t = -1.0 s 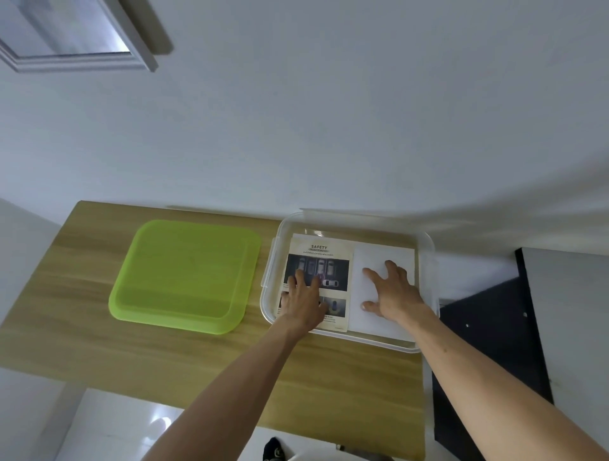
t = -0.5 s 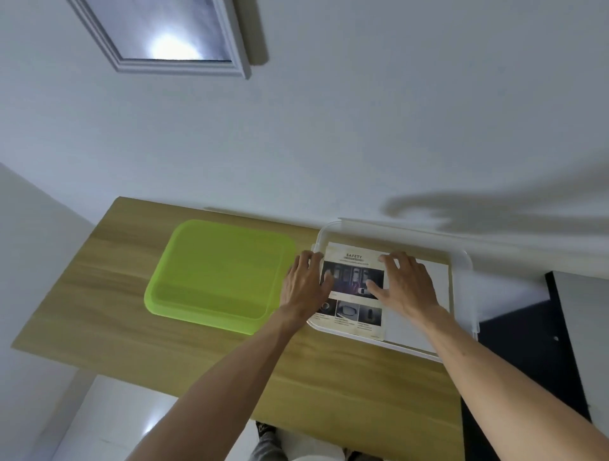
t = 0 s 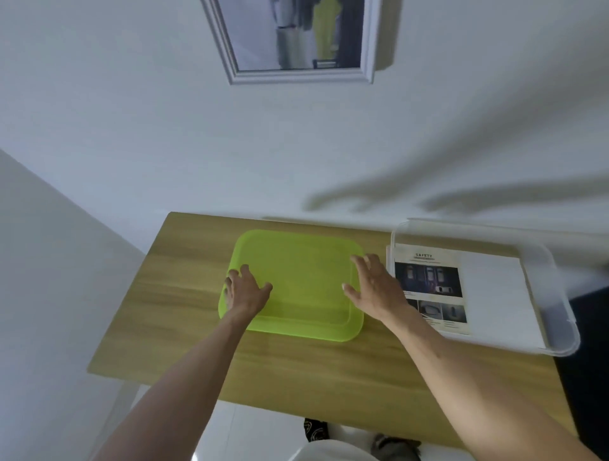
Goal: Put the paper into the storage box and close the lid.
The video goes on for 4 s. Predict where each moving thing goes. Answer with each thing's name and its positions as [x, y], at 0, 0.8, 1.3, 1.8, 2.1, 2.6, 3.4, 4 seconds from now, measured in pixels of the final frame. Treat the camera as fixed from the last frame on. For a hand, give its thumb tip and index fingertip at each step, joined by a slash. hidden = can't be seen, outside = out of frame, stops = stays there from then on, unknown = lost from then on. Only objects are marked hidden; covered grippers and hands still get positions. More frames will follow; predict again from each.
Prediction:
green plastic lid: [296, 283] [292, 278] [442, 280] [485, 286] [479, 285] [474, 283] [475, 280] [475, 278]
left hand: [268, 284]/[245, 269] [240, 279]/[218, 275] [383, 270]/[359, 265] [430, 280]/[397, 273] [428, 285]/[398, 287] [420, 288]/[394, 282] [441, 273]/[413, 244] [442, 272]/[411, 243]
right hand: [344, 284]/[355, 257] [346, 287]/[372, 269] [512, 298]/[530, 288] [565, 306]/[566, 300] [550, 298]/[554, 293] [536, 298]/[553, 286] [497, 279]/[503, 255] [501, 278]/[499, 267]

